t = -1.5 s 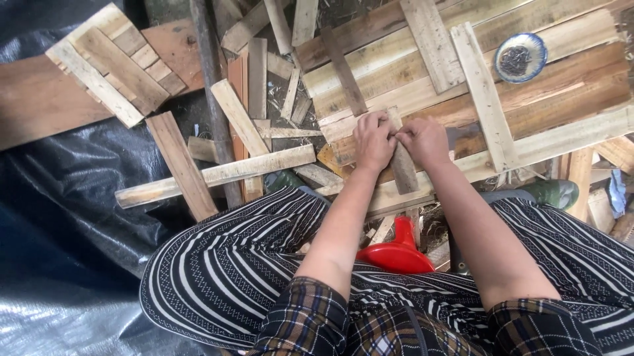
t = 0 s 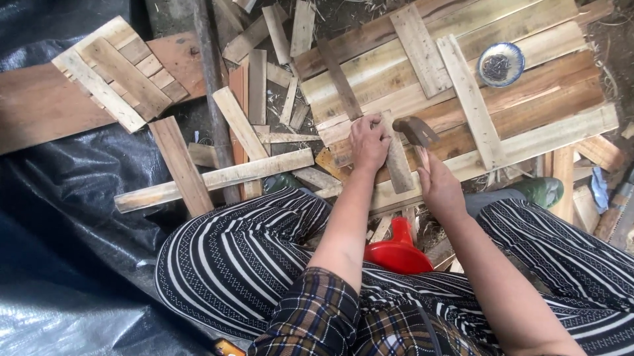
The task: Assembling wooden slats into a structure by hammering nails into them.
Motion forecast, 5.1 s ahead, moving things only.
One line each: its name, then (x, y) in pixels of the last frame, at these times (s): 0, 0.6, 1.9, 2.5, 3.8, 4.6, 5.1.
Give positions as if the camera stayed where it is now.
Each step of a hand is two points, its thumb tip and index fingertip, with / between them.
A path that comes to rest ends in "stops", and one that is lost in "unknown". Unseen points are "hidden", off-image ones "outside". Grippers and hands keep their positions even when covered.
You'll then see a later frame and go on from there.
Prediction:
claw hammer with wooden handle: (421, 146) (409, 149) (402, 150) (403, 153) (405, 148) (409, 150) (428, 142)
left hand: (390, 140)/(385, 140) (388, 139)/(384, 139) (383, 141)/(383, 136) (384, 141)/(382, 135) (385, 142)/(383, 138) (388, 139)/(383, 138) (382, 125)/(377, 120)
right hand: (420, 170)/(427, 154) (409, 173)/(419, 159) (408, 172)/(412, 158) (409, 175)/(412, 161) (409, 174)/(415, 159) (410, 172)/(417, 154) (425, 166)/(437, 149)

